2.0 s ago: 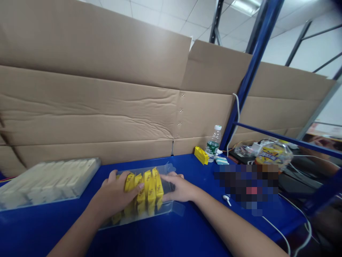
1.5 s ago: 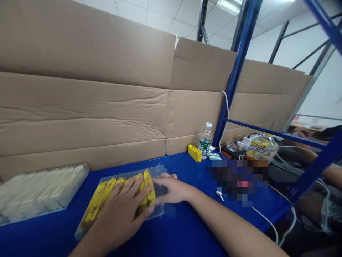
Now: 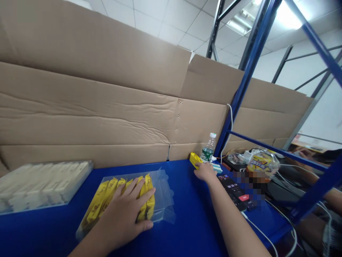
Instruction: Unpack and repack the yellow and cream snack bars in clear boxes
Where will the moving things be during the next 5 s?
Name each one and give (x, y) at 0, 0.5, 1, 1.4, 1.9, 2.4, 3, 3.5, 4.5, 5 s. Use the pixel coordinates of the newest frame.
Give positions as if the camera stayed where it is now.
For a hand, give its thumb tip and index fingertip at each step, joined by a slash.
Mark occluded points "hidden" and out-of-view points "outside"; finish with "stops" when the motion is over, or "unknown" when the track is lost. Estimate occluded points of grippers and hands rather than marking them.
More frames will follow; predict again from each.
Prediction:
yellow snack bar: (196, 161) (194, 160) (190, 171) (187, 173) (179, 179) (170, 180) (164, 185) (163, 187) (160, 188) (157, 191)
right hand: (197, 170)/(196, 164) (191, 167)/(194, 163) (193, 181)/(190, 172) (185, 176)/(185, 168) (181, 184)/(175, 180) (173, 186)/(168, 175) (164, 192)/(164, 169) (170, 205)/(172, 197) (165, 211)/(161, 204) (163, 208)/(156, 187)

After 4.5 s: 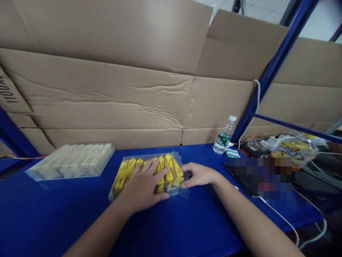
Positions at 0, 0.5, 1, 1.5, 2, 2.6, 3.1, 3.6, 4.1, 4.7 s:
clear box of yellow snack bars: (144, 178) (144, 177) (144, 177) (144, 175) (189, 154) (201, 163) (188, 182) (184, 201) (180, 201) (176, 197)
yellow snack bar: (175, 169) (172, 172) (171, 171) (171, 170) (182, 133) (203, 141) (219, 183) (212, 219) (208, 217) (206, 215)
left hand: (167, 196)/(169, 167) (167, 196)/(168, 167) (166, 195)/(167, 166) (166, 195)/(168, 166) (164, 171)/(155, 149) (186, 146)/(185, 136) (220, 162)/(219, 162) (221, 201)/(218, 199) (215, 200)/(213, 196) (190, 246)/(194, 214)
right hand: (181, 189)/(177, 182) (178, 186)/(171, 168) (185, 182)/(170, 168) (171, 166)/(172, 174) (202, 138)/(195, 145) (235, 157)/(246, 128) (229, 210)/(232, 182) unknown

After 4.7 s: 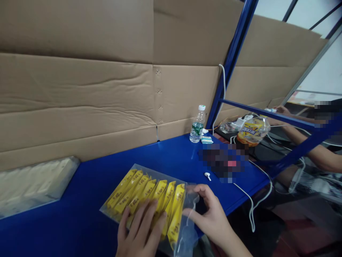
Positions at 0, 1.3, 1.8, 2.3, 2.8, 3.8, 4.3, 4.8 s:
clear box of yellow snack bars: (147, 203) (122, 210) (122, 206) (122, 206) (123, 203) (125, 203) (123, 203) (123, 203)
yellow snack bar: (177, 213) (127, 232) (127, 235) (126, 235) (128, 233) (131, 227) stops
left hand: (162, 247)/(164, 216) outside outside outside outside outside outside outside
right hand: (183, 207)/(191, 193) (163, 253)/(153, 249) (153, 236)/(144, 237) (156, 235)/(143, 238) (157, 251)/(144, 234) (150, 246)/(145, 242) (149, 255)/(146, 246) outside/(146, 245)

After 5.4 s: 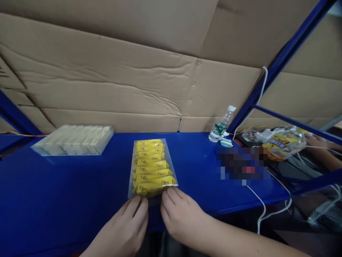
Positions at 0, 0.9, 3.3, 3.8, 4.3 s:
clear box of yellow snack bars: (152, 170) (151, 167) (159, 141) stops
yellow snack bar: (154, 188) (153, 185) (158, 153) stops
left hand: (140, 220)/(147, 208) (137, 207)/(144, 204) unknown
right hand: (164, 211)/(162, 206) (164, 204)/(161, 201) (168, 156)/(168, 147) (165, 159)/(169, 145) (168, 157)/(172, 144)

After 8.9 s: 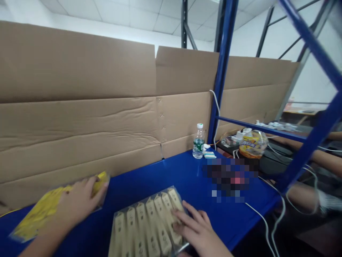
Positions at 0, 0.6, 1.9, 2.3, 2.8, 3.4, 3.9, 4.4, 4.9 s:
clear box of cream snack bars: (149, 230) (143, 202) (145, 197) (147, 197) (146, 198) (146, 199) (147, 199) (146, 198) (140, 194)
left hand: (104, 184)/(98, 185) (120, 192)/(118, 183) (138, 217)/(136, 195) (138, 218)/(137, 195) (140, 219)/(140, 197) (141, 219)/(140, 196) (140, 220)/(140, 198) (141, 218)/(140, 198) (137, 210)/(134, 193)
right hand: (178, 252)/(171, 230) (164, 175)/(165, 174) (165, 173)/(171, 178) (171, 172)/(168, 177) (166, 180)/(166, 172) (165, 183)/(166, 176) (163, 184)/(161, 167) (162, 185)/(161, 165) (172, 185)/(173, 183)

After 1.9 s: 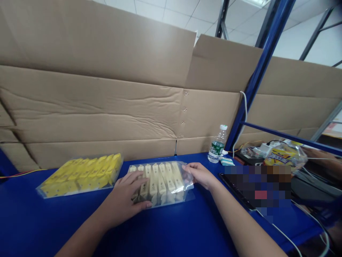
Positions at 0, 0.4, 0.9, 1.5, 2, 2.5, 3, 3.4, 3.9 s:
clear box of cream snack bars: (158, 184) (159, 184) (158, 185) (159, 186) (159, 186) (158, 186) (153, 180) stops
left hand: (149, 201)/(148, 181) (149, 202)/(149, 180) (151, 204)/(152, 182) (152, 204)/(152, 182) (151, 205)/(152, 184) (152, 204)/(152, 184) (148, 194)/(147, 177) stops
right hand: (180, 166)/(185, 173) (186, 166)/(182, 171) (180, 173)/(181, 166) (180, 176)/(181, 170) (179, 176)/(176, 159) (177, 177)/(176, 158) (187, 180)/(187, 178) (179, 191)/(184, 185) (181, 171)/(184, 172)

